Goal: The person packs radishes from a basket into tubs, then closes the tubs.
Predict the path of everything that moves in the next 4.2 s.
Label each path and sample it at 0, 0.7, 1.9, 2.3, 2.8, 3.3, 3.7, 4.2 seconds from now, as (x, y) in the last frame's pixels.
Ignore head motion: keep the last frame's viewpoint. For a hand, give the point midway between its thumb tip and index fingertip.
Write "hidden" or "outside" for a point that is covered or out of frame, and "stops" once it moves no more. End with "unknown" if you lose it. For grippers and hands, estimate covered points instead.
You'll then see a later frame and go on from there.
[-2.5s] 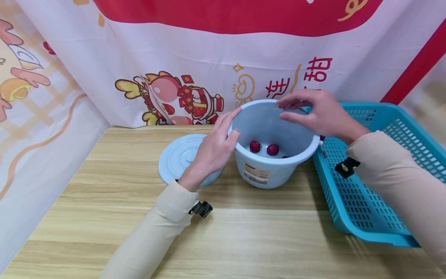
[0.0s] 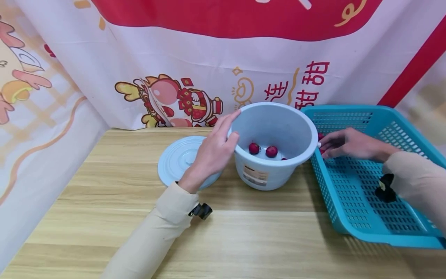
red radish: (323, 151) (328, 123) (284, 110) (271, 120) (268, 127) stops
right hand: (315, 149) (327, 121) (281, 110) (269, 121) (266, 127) stops

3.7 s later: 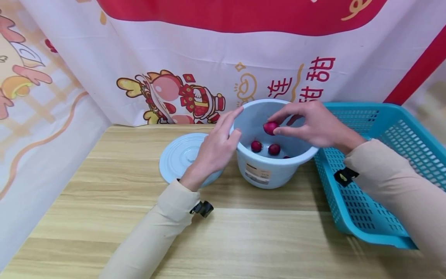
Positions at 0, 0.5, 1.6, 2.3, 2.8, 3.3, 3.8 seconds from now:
red radish: (270, 128) (271, 128) (276, 156) stops
right hand: (269, 128) (270, 128) (271, 127) (308, 94) (326, 103) (322, 120) (320, 130)

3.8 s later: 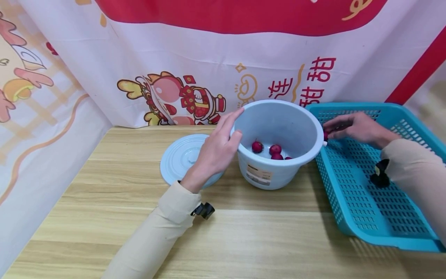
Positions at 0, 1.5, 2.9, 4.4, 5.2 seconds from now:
red radish: (325, 135) (335, 106) (287, 114) (285, 116) (284, 118)
right hand: (321, 131) (331, 103) (284, 112) (282, 115) (280, 118)

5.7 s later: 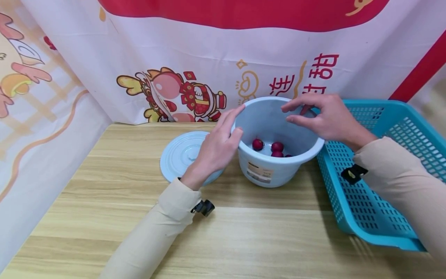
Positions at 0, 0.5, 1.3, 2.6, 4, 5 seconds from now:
red radish: hidden hidden hidden hidden (329, 116) (318, 93)
right hand: (282, 116) (282, 116) (301, 99) (316, 133) (325, 114) (317, 93)

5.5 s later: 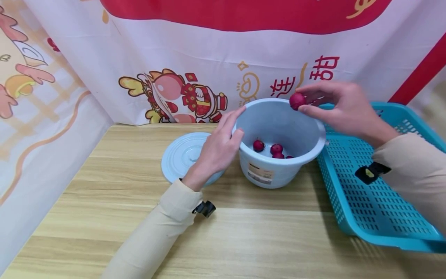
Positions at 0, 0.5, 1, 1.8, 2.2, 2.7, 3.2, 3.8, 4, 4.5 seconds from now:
red radish: (298, 101) (278, 114) (274, 122) (275, 124) (275, 123) (267, 152) stops
left hand: (241, 117) (241, 117) (241, 117) (241, 117) (241, 117) (241, 117) (241, 117) (217, 102) (193, 97) (144, 106)
right hand: (295, 102) (277, 115) (272, 123) (272, 124) (272, 124) (273, 124) (272, 123) (244, 104) (229, 99) (193, 98)

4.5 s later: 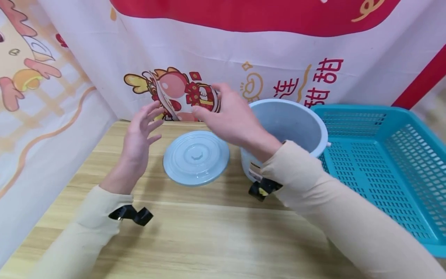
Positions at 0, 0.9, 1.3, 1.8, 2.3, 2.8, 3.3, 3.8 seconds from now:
light blue round lid: (197, 157) (197, 157) (194, 157) (193, 158) (189, 155) (174, 144) (169, 115) hidden
left hand: (150, 103) (150, 130) (151, 134) (151, 131) (154, 141) (142, 131) (139, 104) unknown
right hand: (198, 96) (199, 128) (204, 135) (203, 138) (203, 145) (196, 134) (194, 104) unknown

